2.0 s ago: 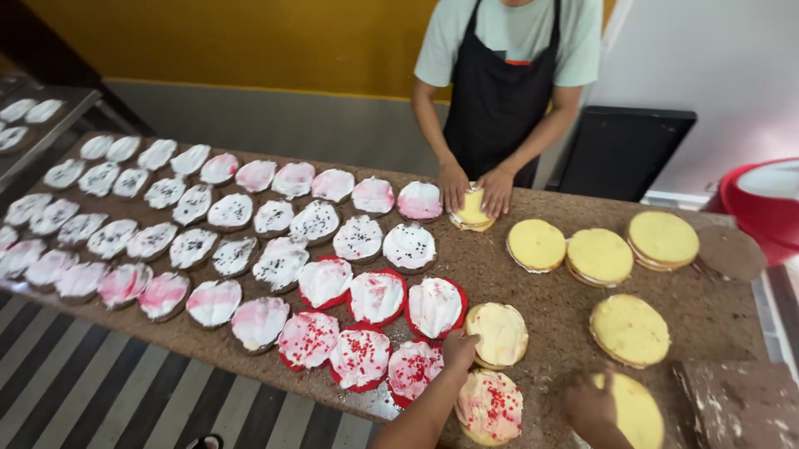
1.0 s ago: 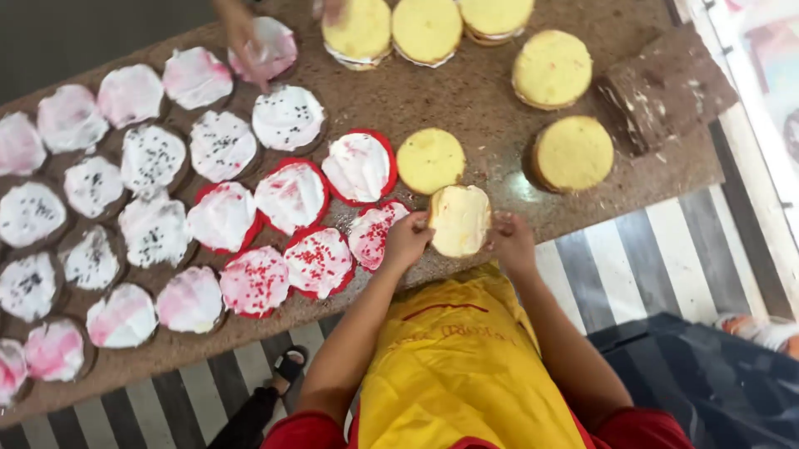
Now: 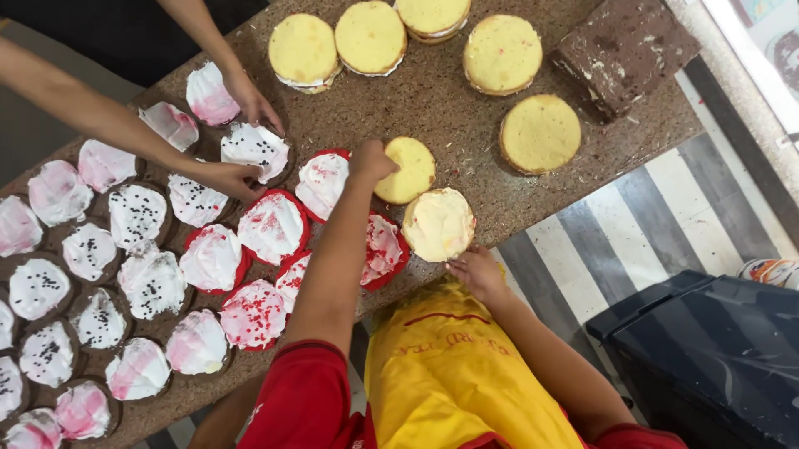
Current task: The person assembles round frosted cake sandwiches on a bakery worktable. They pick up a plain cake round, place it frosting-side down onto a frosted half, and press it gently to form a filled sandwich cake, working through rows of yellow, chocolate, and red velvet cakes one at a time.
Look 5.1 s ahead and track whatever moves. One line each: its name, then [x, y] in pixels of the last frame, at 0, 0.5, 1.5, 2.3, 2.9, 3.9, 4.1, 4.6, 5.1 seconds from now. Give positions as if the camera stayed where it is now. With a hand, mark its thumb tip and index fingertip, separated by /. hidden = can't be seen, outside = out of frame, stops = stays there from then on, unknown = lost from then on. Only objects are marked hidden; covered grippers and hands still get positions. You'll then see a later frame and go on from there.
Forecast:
plain yellow cake round: [404, 170] [443, 192] [437, 222] [440, 232] [444, 199] [472, 176] [477, 123] stops
white-frosted red velvet round: [325, 185] [325, 185] [325, 185] [325, 185] [325, 185] [372, 186] [377, 186] stops
left hand: [397, 168]/[381, 149] [433, 218]/[436, 210] [422, 205]/[426, 185] [445, 228]/[440, 202] [453, 226]/[471, 219] [349, 179]/[337, 173] [352, 184]/[344, 180] [354, 184]/[344, 163] [353, 182]/[345, 159]
right hand: [458, 253]/[456, 245] [457, 253]/[457, 246] [468, 239]/[472, 234] [461, 258]/[455, 259] [475, 187]/[476, 188] [480, 205]/[478, 197] [442, 178]/[438, 172] [393, 167]/[396, 163] [387, 158]/[392, 156]

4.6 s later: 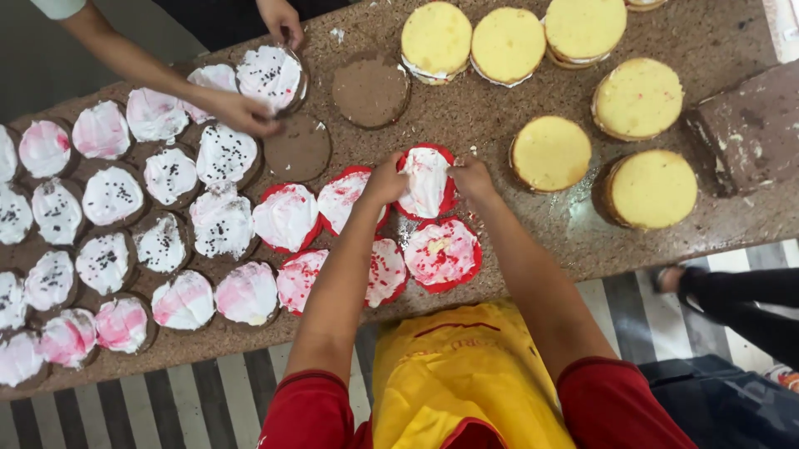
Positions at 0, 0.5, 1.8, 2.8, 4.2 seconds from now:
white-frosted red velvet round: [424, 181] [423, 177] [414, 220] [406, 235] hidden
cracked plain red velvet round: hidden hidden [386, 147] [392, 162] [410, 220]
left hand: [406, 174]/[400, 151] [406, 172]/[402, 148] [389, 210]/[396, 187] [383, 169]/[375, 160] [432, 247]/[433, 218]
right hand: [448, 168]/[450, 165] [444, 158]/[448, 157] [446, 204]/[448, 195] [409, 164]/[413, 158] [426, 182]/[426, 178]

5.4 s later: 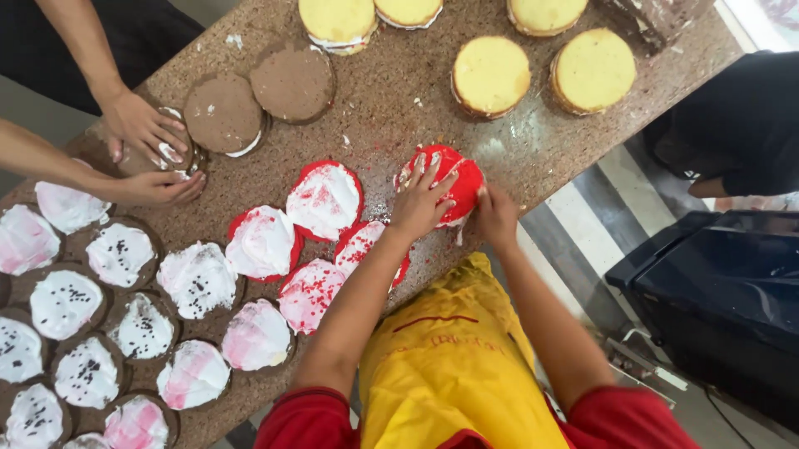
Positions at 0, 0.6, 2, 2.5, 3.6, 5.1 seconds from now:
cracked plain red velvet round: [443, 185] [443, 163] [463, 179] [450, 187] [415, 188] [475, 126]
white-frosted red velvet round: [325, 200] [325, 200] [325, 200] [325, 200] [325, 200] [379, 175]
left hand: [452, 202]/[456, 173] [453, 195]/[464, 188] [437, 177]/[418, 164] [445, 165]/[434, 140] [423, 219]/[413, 205] [369, 192]/[371, 193]
right hand: [477, 186]/[473, 182] [449, 212]/[451, 197] [490, 158]/[490, 146] [452, 155]/[448, 141] [461, 170]/[454, 170] [406, 159]/[405, 160]

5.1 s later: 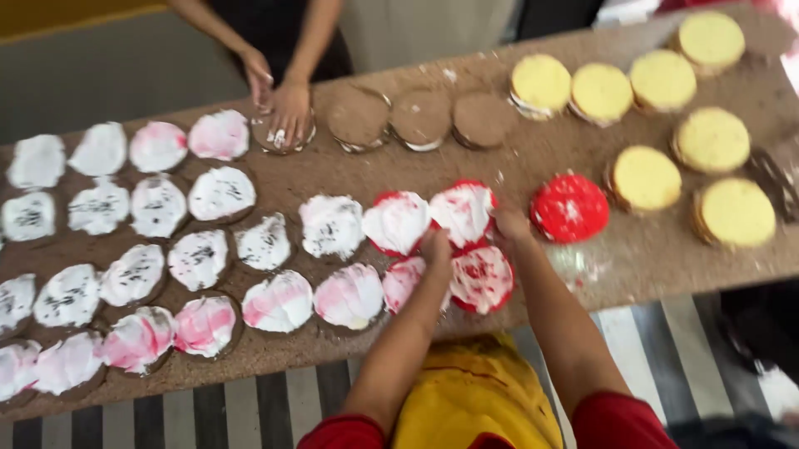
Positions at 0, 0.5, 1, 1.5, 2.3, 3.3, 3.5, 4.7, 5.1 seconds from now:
white-frosted red velvet round: [462, 213] [448, 219] [462, 242] [471, 265] [473, 265] hidden hidden hidden hidden
plain red velvet round: hidden hidden [457, 198] [457, 198] [466, 201] [493, 245] [488, 246] [524, 223] [531, 219]
left hand: [445, 227]/[445, 229] [435, 227]/[432, 224] [442, 248]/[438, 244] [449, 272]/[443, 260] [461, 197]/[459, 173] [495, 292]/[491, 266] [500, 283]/[500, 255] [514, 261]/[531, 250] [508, 259]/[528, 252]
right hand: [489, 208]/[488, 208] [477, 214]/[473, 210] [494, 237]/[488, 231] [504, 271]/[506, 260] [488, 299]/[487, 291] [516, 272]/[513, 264] [499, 234]/[497, 227] [531, 261]/[530, 251] [507, 277]/[499, 271]

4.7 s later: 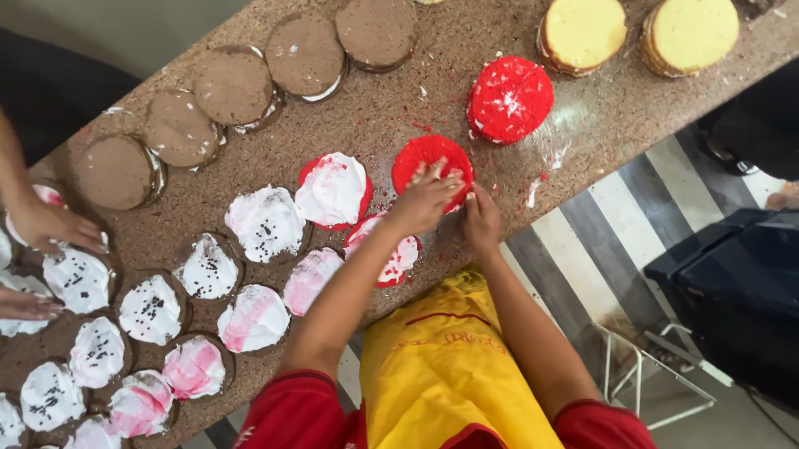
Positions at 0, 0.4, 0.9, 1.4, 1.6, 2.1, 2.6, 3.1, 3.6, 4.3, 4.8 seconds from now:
plain red velvet round: [432, 172] [434, 168] [448, 113] stops
white-frosted red velvet round: [333, 191] [333, 191] [333, 191] [370, 184] [370, 183] [368, 182] [402, 209] [408, 208] [415, 225] hidden hidden
plain red velvet round: hidden hidden hidden hidden hidden hidden [356, 149] [356, 149] [373, 170] [411, 194] [410, 193]
left hand: [450, 202]/[464, 185] [445, 200]/[463, 187] [325, 166]/[310, 148] [349, 172]/[344, 161] [351, 174]/[346, 164] [362, 177]/[362, 163] [387, 188]/[395, 174] [385, 194]/[383, 181] [372, 158]/[357, 134] [429, 225]/[432, 203] [434, 222]/[435, 201]
right hand: [471, 194]/[470, 181] [453, 215]/[446, 210] [424, 252]/[420, 241] [421, 189]/[419, 188] [394, 188]/[395, 184] [393, 185]/[394, 166] [434, 210]/[431, 189] [442, 217]/[444, 210] [426, 262]/[425, 254] [465, 201]/[460, 200] [436, 184]/[434, 177]

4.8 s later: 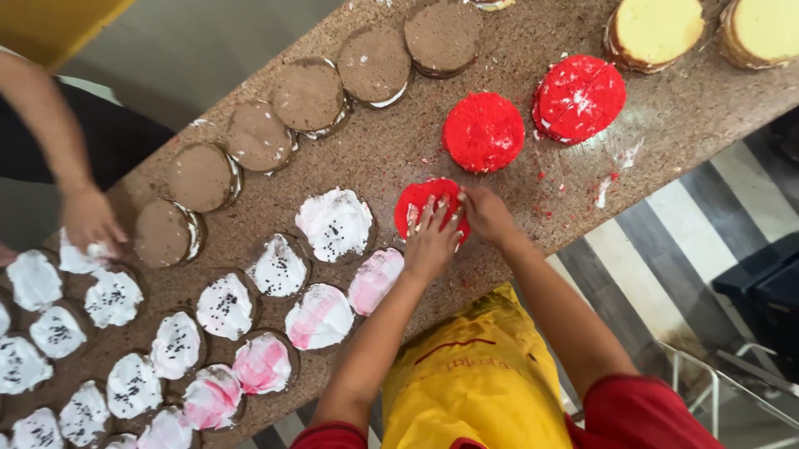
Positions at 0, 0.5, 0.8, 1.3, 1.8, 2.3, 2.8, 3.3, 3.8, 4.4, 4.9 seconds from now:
plain red velvet round: [431, 212] [443, 205] [441, 192] [442, 143] stops
frosted chocolate round with chips: [335, 224] [335, 224] [335, 224] [335, 224] [373, 211] [378, 215] [404, 260] [416, 257] [430, 270] hidden hidden
plain chocolate cake round: hidden hidden hidden hidden hidden hidden [355, 207] [355, 207] [379, 220] [406, 258] [417, 254]
left hand: [459, 238]/[459, 216] [422, 219]/[418, 220] [452, 221]/[463, 212] [370, 161]/[369, 148] [354, 211]/[341, 201] [357, 216]/[351, 201] [370, 253]/[368, 234] [379, 254]/[376, 238] [370, 209]/[352, 187] [423, 287]/[430, 268] [436, 282]/[436, 262]
right hand: [460, 199]/[458, 192] [467, 182]/[467, 183] [477, 201]/[475, 203] [449, 223]/[444, 217] [493, 209]/[490, 205] [412, 220]/[413, 214] [440, 265]/[438, 253] [455, 272]/[457, 263] [454, 308]/[455, 300] [456, 285]/[456, 270] [463, 230]/[462, 223]

